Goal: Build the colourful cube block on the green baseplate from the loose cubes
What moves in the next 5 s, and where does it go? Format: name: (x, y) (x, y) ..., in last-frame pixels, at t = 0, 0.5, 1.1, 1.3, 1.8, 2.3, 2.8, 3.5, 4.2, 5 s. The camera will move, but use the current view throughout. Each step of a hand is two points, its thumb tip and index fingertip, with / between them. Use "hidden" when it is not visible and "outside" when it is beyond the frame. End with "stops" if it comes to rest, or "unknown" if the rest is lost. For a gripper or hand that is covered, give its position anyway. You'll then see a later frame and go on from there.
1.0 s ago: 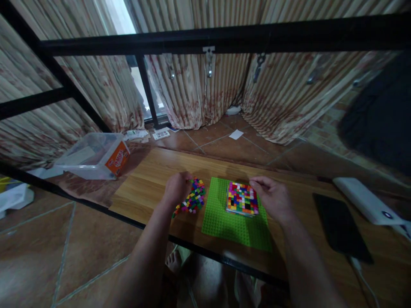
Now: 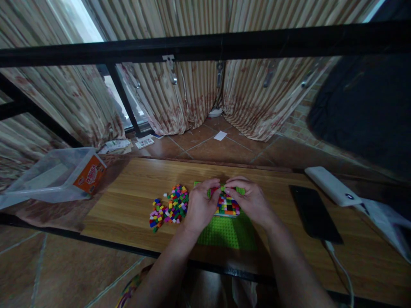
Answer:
small white cube: hidden hidden hidden hidden hidden hidden hidden (217, 189) (220, 187) (227, 190)
left hand: (218, 189)/(220, 181) (212, 191)/(214, 183) (217, 190)/(217, 183) (217, 191)/(217, 184) (201, 185)/(204, 178) (160, 197)/(167, 193) (162, 199)/(167, 197) (209, 185)/(211, 188) (212, 185)/(215, 190) (211, 191)/(214, 191)
right hand: (227, 189)/(223, 190) (226, 188)/(224, 188) (224, 189)/(224, 187) (224, 189)/(224, 187) (233, 182)/(233, 178) (238, 179)/(239, 178) (232, 181)/(233, 180) (220, 190)/(218, 186) (224, 188)/(220, 186) (227, 189)/(227, 188)

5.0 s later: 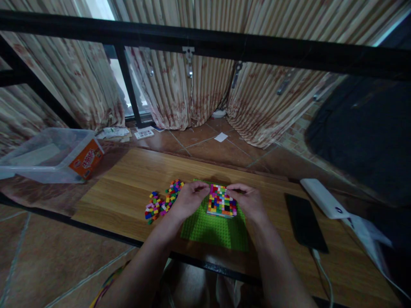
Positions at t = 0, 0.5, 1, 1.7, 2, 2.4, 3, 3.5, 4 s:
left hand: (210, 190)/(213, 190) (211, 191)/(214, 192) (186, 186)/(192, 189) (170, 189)/(178, 186) (176, 185)/(180, 188) (207, 187)/(210, 188) (219, 192)/(220, 188) (207, 188)/(211, 185) (210, 190)/(213, 187)
right hand: (225, 190)/(226, 189) (224, 190)/(228, 187) (236, 187)/(238, 183) (235, 185)/(236, 184) (235, 184)/(236, 183) (224, 186)/(221, 184) (222, 190)/(217, 188) (232, 188)/(229, 190) (230, 189)/(228, 189)

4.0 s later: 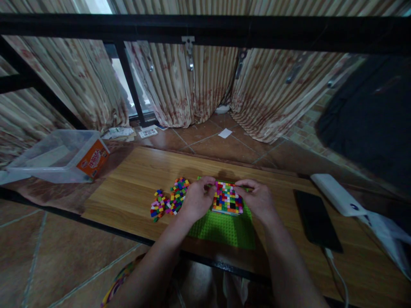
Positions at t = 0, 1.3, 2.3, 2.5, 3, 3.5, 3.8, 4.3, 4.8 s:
small yellow cube: hidden hidden hidden hidden hidden (195, 173) (209, 176) (222, 183) (222, 183)
small blue cube: hidden hidden hidden hidden hidden (199, 182) (212, 184) hidden hidden
left hand: (214, 188)/(218, 185) (214, 190)/(218, 187) (179, 185)/(184, 183) (185, 186)/(188, 182) (183, 184)/(186, 183) (200, 178)/(196, 172) (214, 182)/(212, 173) (223, 188)/(222, 176) (221, 188)/(221, 179)
right hand: (235, 186)/(234, 186) (233, 187)/(234, 184) (239, 180)/(239, 180) (238, 180)/(238, 181) (239, 180)/(238, 181) (229, 179)/(227, 178) (217, 185)/(215, 182) (225, 184)/(221, 185) (226, 184)/(220, 185)

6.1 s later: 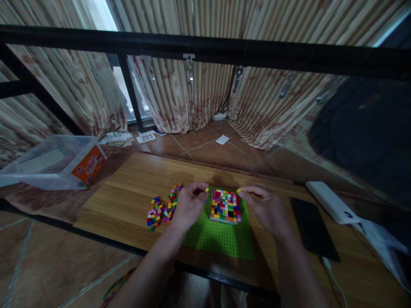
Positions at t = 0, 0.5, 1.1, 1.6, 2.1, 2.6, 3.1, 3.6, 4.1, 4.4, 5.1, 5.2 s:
small yellow cube: (239, 190) (231, 198) hidden hidden hidden hidden hidden hidden hidden hidden hidden hidden
small yellow cube: (207, 190) (209, 196) (220, 208) (232, 221) (239, 224) (240, 224) (219, 202) (216, 195) (235, 194) (230, 200) hidden hidden
small blue cube: hidden hidden hidden (221, 229) (229, 232) (230, 233) hidden hidden hidden hidden hidden hidden
left hand: (208, 192)/(210, 188) (208, 200)/(213, 194) (220, 211)/(229, 209) (231, 224)/(236, 209) (239, 228)/(243, 205) (239, 230)/(242, 204) (221, 209)/(218, 191) (216, 200)/(213, 184) (206, 201)/(209, 189) stops
right hand: (242, 191)/(239, 192) (234, 196)/(232, 199) (233, 197)/(232, 200) (234, 197)/(232, 198) (236, 193)/(236, 195) (232, 195)/(234, 197) (235, 190)/(234, 193) (217, 196)/(213, 197) (237, 194)/(236, 194) (232, 197)/(230, 198) stops

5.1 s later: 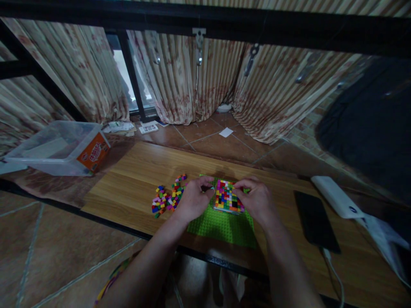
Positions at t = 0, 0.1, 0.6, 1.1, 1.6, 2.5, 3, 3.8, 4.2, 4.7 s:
right hand: (236, 188)/(233, 189) (236, 188)/(233, 190) (238, 183)/(238, 184) (236, 185)/(235, 185) (240, 180)/(236, 181) (221, 186)/(216, 187) (240, 181)/(236, 181) (232, 187)/(233, 188) (230, 187)/(231, 187) (234, 183)/(234, 183)

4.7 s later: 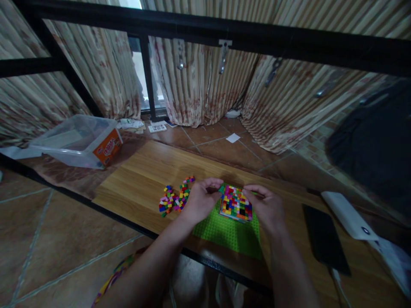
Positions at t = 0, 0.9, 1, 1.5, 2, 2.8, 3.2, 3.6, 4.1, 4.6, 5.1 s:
small green cube: (222, 188) (228, 192) (228, 192) (242, 188) (237, 195) hidden hidden hidden hidden hidden hidden
left hand: (222, 196)/(226, 185) (225, 195)/(229, 184) (225, 195)/(227, 185) (216, 191)/(220, 182) (217, 192)/(222, 185) (217, 192)/(222, 185) (218, 192)/(222, 184) (218, 192)/(222, 184) (220, 193)/(222, 186) (222, 194)/(226, 185) (225, 191)/(227, 185)
right hand: (244, 190)/(243, 190) (232, 192)/(229, 192) (232, 192)/(229, 193) (246, 190)/(242, 189) (239, 195)/(237, 197) (240, 194)/(237, 199) (238, 192)/(237, 195) (237, 191)/(238, 189) (237, 191)/(237, 190) (233, 191)/(228, 189) (230, 191)/(226, 192)

